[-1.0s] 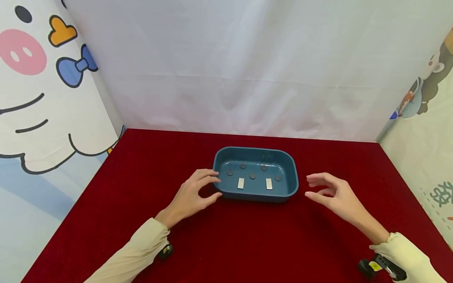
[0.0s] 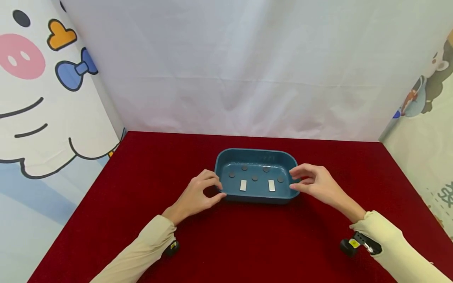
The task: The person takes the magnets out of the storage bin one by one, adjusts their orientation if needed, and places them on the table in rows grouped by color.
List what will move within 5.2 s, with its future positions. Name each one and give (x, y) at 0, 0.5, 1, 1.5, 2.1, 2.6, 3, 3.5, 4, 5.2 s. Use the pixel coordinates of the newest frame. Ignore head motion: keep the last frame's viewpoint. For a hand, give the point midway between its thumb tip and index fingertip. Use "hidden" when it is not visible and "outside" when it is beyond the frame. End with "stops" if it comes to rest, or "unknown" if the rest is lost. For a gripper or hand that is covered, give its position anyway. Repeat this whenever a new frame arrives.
right hand: (283, 177) (274, 177) (270, 176) (264, 181) (263, 182) (264, 185) (264, 185) (263, 179) stops

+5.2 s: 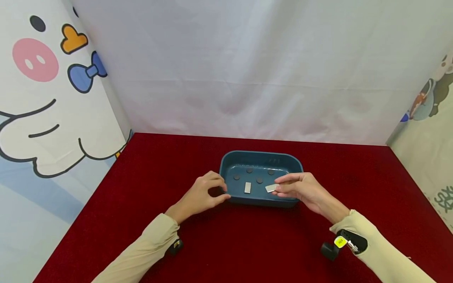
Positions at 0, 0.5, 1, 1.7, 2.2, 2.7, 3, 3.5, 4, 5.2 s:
silver rectangular magnet: (272, 188) (269, 191) (266, 194) (257, 202) (249, 207) (243, 211) (240, 214) (238, 215) stops
right hand: (269, 181) (268, 185) (264, 188) (256, 196) (249, 202) (243, 206) (240, 209) (238, 209) (237, 211) (237, 213)

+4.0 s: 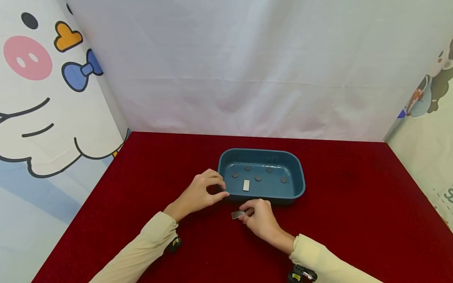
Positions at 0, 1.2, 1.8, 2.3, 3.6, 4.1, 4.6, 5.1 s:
right hand: (236, 209) (236, 211) (241, 205) (244, 199) (247, 183) (246, 178) stops

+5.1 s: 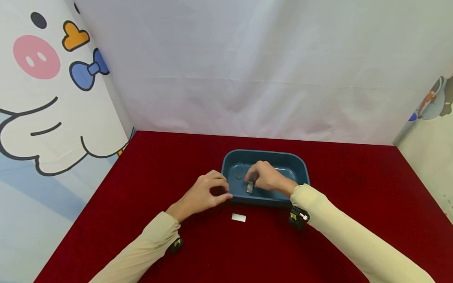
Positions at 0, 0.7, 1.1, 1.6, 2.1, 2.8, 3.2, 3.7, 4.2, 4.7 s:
silver rectangular magnet: (250, 187) (249, 188) (249, 189) (253, 185) (255, 186) (253, 186) (254, 189) (260, 191) (263, 202) (268, 208)
right hand: (248, 180) (246, 182) (247, 186) (251, 181) (253, 182) (253, 182) (254, 183) (259, 185) (262, 195) (266, 200)

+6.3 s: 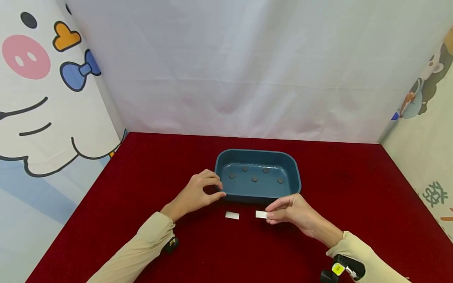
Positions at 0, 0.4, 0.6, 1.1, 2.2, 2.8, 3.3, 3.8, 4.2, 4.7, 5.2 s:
right hand: (263, 209) (262, 209) (262, 210) (260, 211) (260, 214) (261, 214) (267, 196) (270, 184) (271, 179) (272, 175) (275, 175)

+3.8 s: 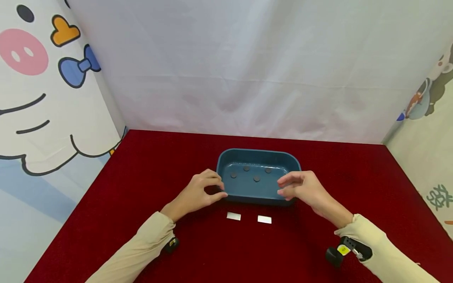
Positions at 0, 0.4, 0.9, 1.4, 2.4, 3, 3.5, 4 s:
dark round magnet: hidden hidden hidden hidden (279, 187) (275, 184) (272, 179) (272, 178)
right hand: (272, 185) (274, 179) (275, 176) (277, 175) (270, 176) (267, 177) stops

